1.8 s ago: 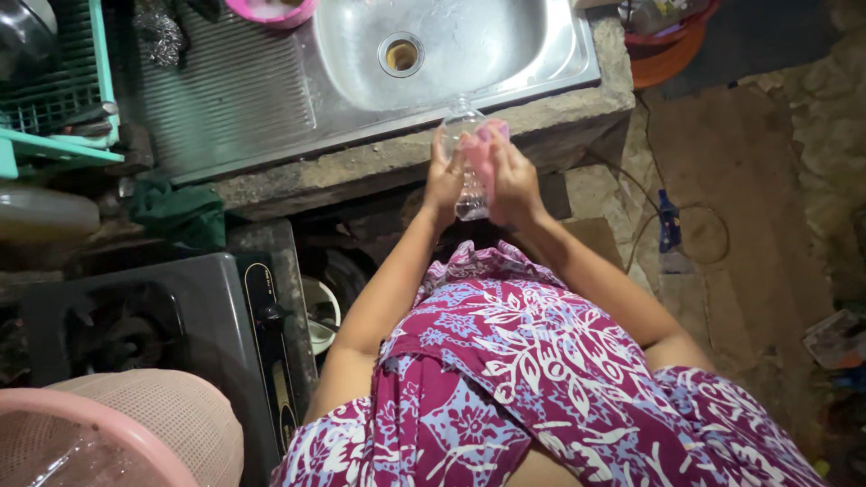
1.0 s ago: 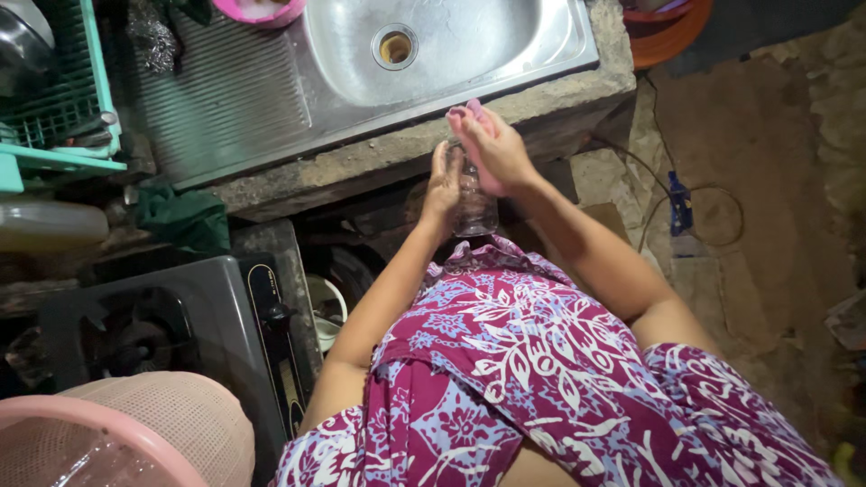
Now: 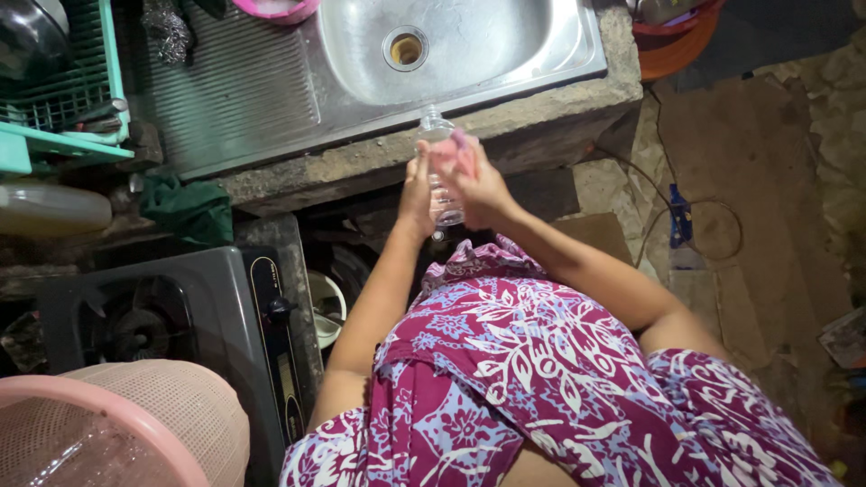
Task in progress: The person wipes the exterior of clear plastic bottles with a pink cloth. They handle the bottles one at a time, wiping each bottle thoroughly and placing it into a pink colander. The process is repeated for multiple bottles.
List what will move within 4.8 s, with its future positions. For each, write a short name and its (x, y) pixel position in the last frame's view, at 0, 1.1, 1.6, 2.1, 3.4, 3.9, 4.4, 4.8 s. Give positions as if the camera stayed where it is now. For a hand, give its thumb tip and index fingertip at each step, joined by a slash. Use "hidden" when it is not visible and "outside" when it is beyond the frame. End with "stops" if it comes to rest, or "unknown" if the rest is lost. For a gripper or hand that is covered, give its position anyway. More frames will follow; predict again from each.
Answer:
clear plastic bottle: (441, 166) (452, 186) (413, 150) (414, 160) (444, 172) (438, 166) (452, 178) (468, 191)
pink cloth: (455, 158) (460, 122) (423, 165) (438, 170) (483, 127) (441, 169) (476, 163) (492, 165)
left hand: (423, 142)/(435, 147) (478, 181)/(432, 148) (390, 135)/(434, 131) (387, 136)/(423, 148) (413, 155)/(433, 146) (419, 153)/(416, 138) (459, 177)/(431, 151) (462, 186)/(492, 190)
right hand: (447, 167)/(455, 130) (453, 114)/(454, 88) (418, 191)/(423, 134) (432, 182)/(430, 162) (461, 122)/(493, 85) (436, 195)/(423, 158) (464, 112)/(451, 113) (467, 131)/(452, 118)

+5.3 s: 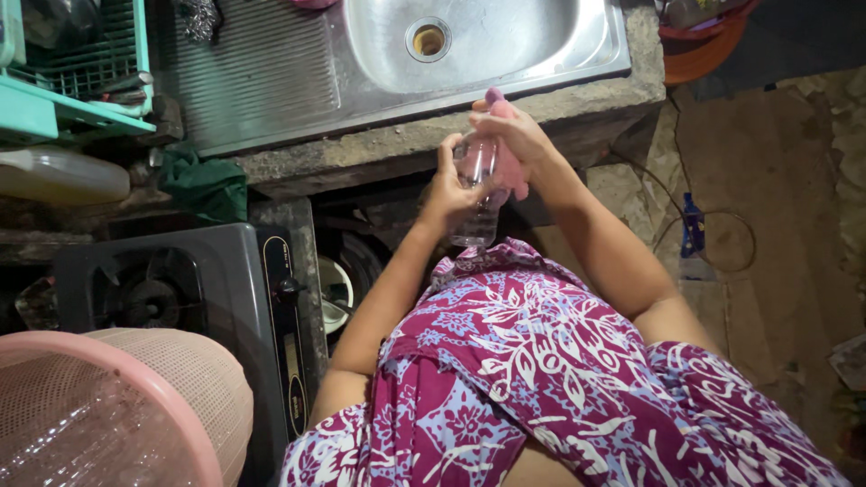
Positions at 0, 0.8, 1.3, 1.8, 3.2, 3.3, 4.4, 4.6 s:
clear plastic bottle: (476, 187) (452, 153) (447, 170) (431, 149) (461, 153) (466, 157) (466, 157) (482, 161)
pink cloth: (505, 153) (461, 170) (443, 148) (470, 176) (489, 178) (496, 169) (491, 169) (493, 179)
left hand: (503, 177)/(465, 137) (433, 133)/(441, 128) (432, 136)/(452, 136) (408, 123)/(440, 130) (434, 134)/(445, 121) (435, 136)/(454, 127) (435, 142)/(480, 127) (453, 148)/(488, 133)
right hand: (479, 120)/(478, 103) (433, 185)/(426, 154) (448, 148)/(446, 125) (431, 209)/(417, 195) (483, 117)/(483, 97) (481, 111)/(481, 95) (473, 140)/(483, 109) (487, 145)/(499, 125)

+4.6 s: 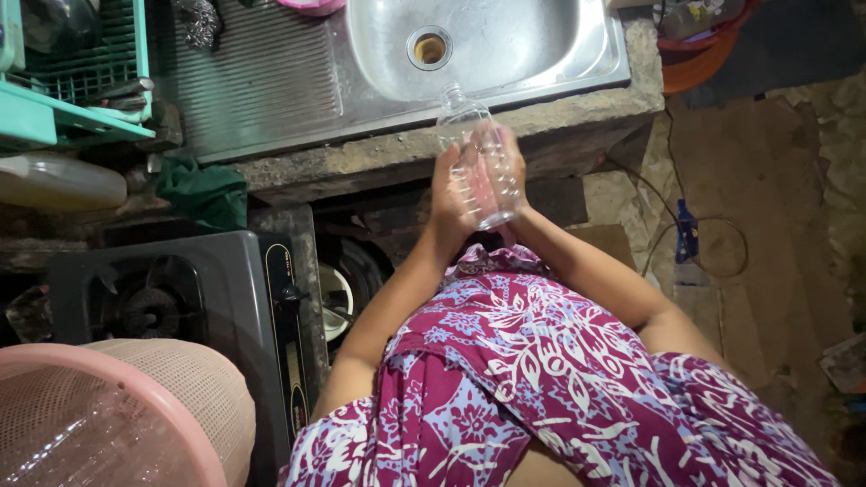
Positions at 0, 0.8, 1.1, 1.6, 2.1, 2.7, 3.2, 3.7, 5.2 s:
clear plastic bottle: (476, 161) (440, 134) (432, 128) (470, 153) (498, 185) (480, 181) (497, 174) (443, 139) (446, 142)
pink cloth: (487, 179) (466, 212) (476, 170) (485, 185) (521, 166) (507, 153) (522, 151) (456, 154) (475, 177)
left hand: (447, 149)/(481, 133) (404, 124)/(422, 118) (415, 118)/(438, 115) (449, 134)/(448, 121) (511, 193)/(499, 151) (512, 197)/(472, 145) (497, 168)/(502, 145) (434, 120)/(463, 129) (434, 127)/(465, 129)
right hand: (481, 146)/(492, 126) (474, 193)/(456, 180) (476, 161)/(479, 139) (484, 130)/(486, 109) (484, 121)/(472, 113) (484, 98)/(486, 104) (526, 82)/(496, 94) (435, 180)/(452, 130) (462, 167)/(463, 137)

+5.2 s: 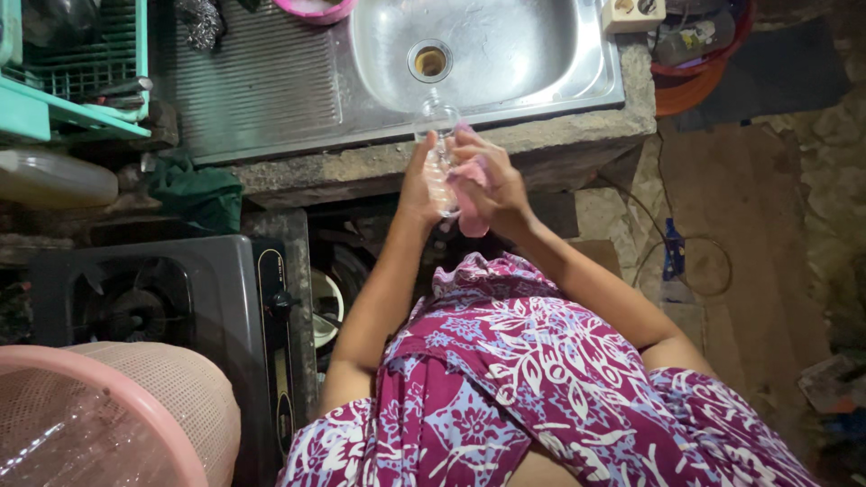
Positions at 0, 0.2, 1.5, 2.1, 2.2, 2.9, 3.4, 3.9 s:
clear plastic bottle: (441, 153) (451, 155) (427, 136) (427, 142) (421, 143) (431, 141) (406, 173) (314, 213)
pink cloth: (471, 189) (476, 188) (459, 196) (465, 202) (465, 209) (455, 193) (456, 223) (351, 271)
left hand: (430, 138)/(460, 141) (448, 146)/(464, 134) (409, 116)/(426, 118) (397, 114)/(430, 129) (394, 118)/(421, 129) (423, 145)/(426, 143) (379, 168)/(395, 158) (261, 222)/(315, 197)
right hand: (458, 180)/(459, 149) (458, 155)/(463, 109) (482, 156)/(479, 142) (448, 193)/(466, 154) (447, 203)/(466, 165) (442, 195)/(458, 143) (444, 169)/(437, 151) (337, 299)/(317, 228)

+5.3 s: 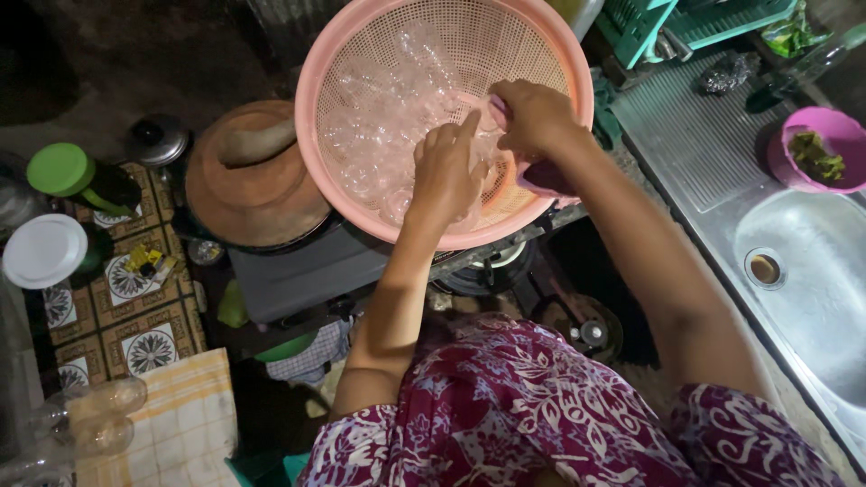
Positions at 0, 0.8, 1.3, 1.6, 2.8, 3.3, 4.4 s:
pink cloth: (539, 169) (521, 147) (527, 142) (549, 133) (314, 395) (260, 483) (463, 392)
clear plastic bottle: hidden hidden hidden hidden outside outside (374, 371)
left hand: (485, 167)/(475, 113) (491, 165)/(472, 124) (491, 161)/(470, 122) (528, 159)/(477, 89) (287, 403)/(282, 403) outside (312, 323)/(320, 322)
right hand: (502, 147)/(493, 95) (492, 119)/(466, 74) (503, 127)/(478, 72) (520, 81)/(528, 46) (298, 376)/(289, 368) (220, 460)/(201, 434) (456, 411)/(460, 302)

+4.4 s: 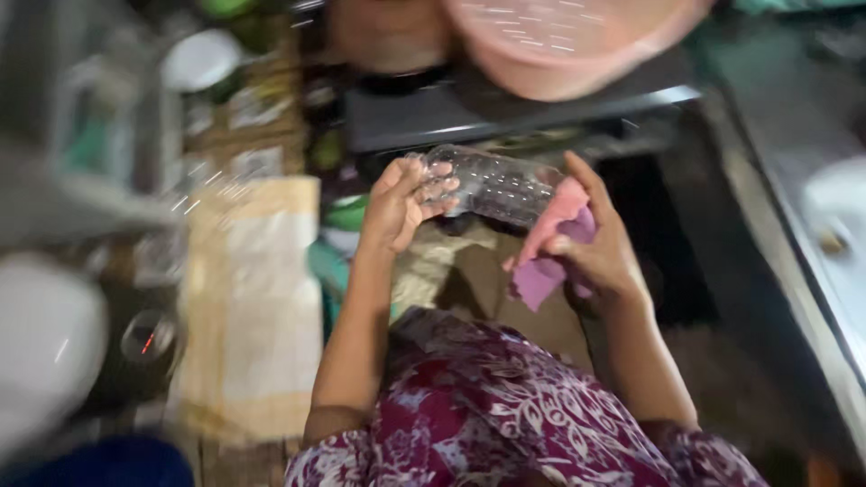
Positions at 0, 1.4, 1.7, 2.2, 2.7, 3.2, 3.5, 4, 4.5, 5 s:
pink cloth: (555, 243) outside outside outside outside outside outside outside outside outside
clear plastic bottle: (492, 187) outside outside outside outside outside outside outside (865, 311) outside
left hand: (414, 164)/(419, 167) outside outside outside outside outside (860, 343)/outside outside (861, 317)/outside outside
right hand: (551, 251)/(571, 165) outside outside outside outside outside outside outside outside outside

